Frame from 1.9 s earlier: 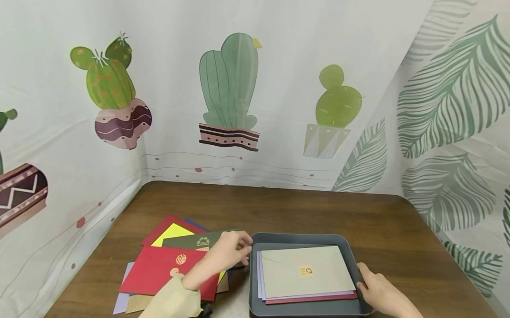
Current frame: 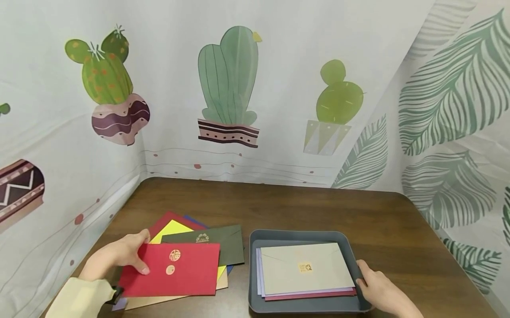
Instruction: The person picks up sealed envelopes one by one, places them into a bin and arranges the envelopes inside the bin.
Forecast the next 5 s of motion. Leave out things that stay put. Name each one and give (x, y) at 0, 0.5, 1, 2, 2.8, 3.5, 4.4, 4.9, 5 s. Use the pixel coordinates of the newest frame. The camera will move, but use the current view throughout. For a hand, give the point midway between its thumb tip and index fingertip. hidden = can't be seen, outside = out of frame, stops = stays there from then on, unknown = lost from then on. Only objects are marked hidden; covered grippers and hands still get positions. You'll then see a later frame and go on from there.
red envelope with gold emblem: (171, 269) (171, 274) (173, 273) (171, 269) (185, 267) (197, 265) (211, 263) (221, 262) (223, 262)

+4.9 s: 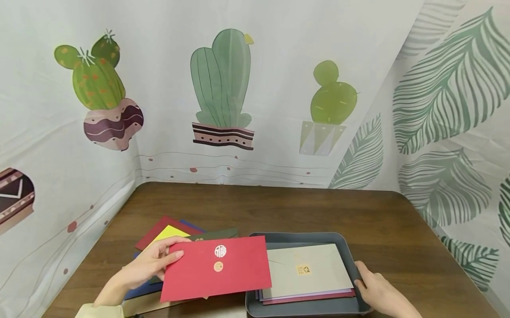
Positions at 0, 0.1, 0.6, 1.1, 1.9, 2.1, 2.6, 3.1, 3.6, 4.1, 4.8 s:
red envelope with gold emblem: (218, 267) (219, 267) (229, 267) (238, 267) (252, 269) (254, 269) (259, 269) (265, 266) (273, 267) (280, 267) (295, 267)
left hand: (183, 248) (185, 248) (195, 247) (205, 247) (219, 249) (220, 249) (222, 248) (227, 245) (236, 245) (242, 246) (252, 246)

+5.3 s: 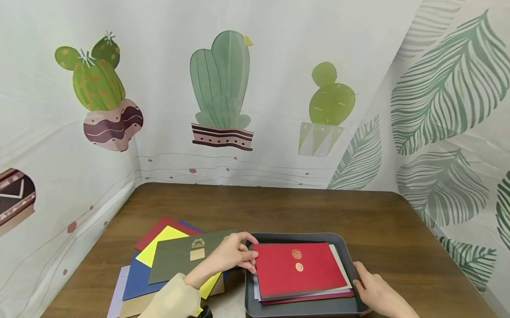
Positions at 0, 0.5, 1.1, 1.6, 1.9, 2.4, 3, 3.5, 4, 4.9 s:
dark green envelope: (194, 254) (194, 254) (194, 254) (194, 254) (194, 254) (196, 254) (195, 253) (198, 251) (197, 248) (196, 242)
left hand: (253, 248) (238, 244) (200, 238) (175, 246) (169, 250) (168, 252) (166, 248) (165, 239) (164, 236) (162, 232)

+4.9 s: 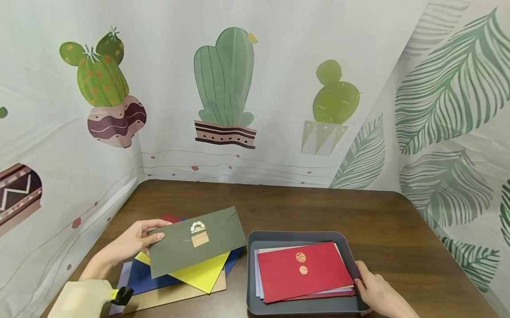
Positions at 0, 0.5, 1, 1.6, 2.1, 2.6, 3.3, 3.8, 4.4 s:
dark green envelope: (199, 239) (198, 239) (200, 244) (205, 249) (212, 252) (216, 254) (225, 254) (234, 252) (247, 258)
left hand: (165, 229) (163, 229) (166, 233) (172, 237) (179, 240) (182, 242) (191, 241) (200, 241) (212, 244)

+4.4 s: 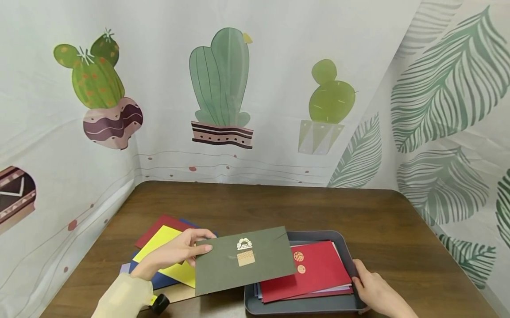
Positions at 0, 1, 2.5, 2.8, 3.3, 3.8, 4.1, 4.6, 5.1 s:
dark green envelope: (245, 258) (253, 257) (271, 263) (276, 266) (285, 267) (293, 268) (300, 272) stops
left hand: (209, 245) (217, 248) (233, 246) (237, 246) (244, 244) (251, 245) (253, 246) (205, 230) (168, 236)

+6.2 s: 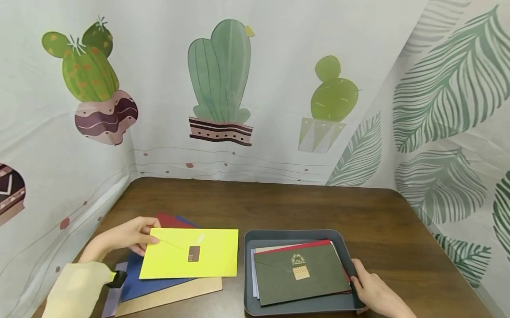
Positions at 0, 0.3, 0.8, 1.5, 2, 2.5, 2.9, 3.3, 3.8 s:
yellow envelope: (191, 253) (189, 246) (181, 239) (185, 243) (187, 248) (193, 247) (202, 245) (207, 248) (216, 254)
left hand: (156, 238) (151, 238) (146, 232) (148, 235) (151, 236) (159, 235) (167, 236) (172, 237) (178, 240)

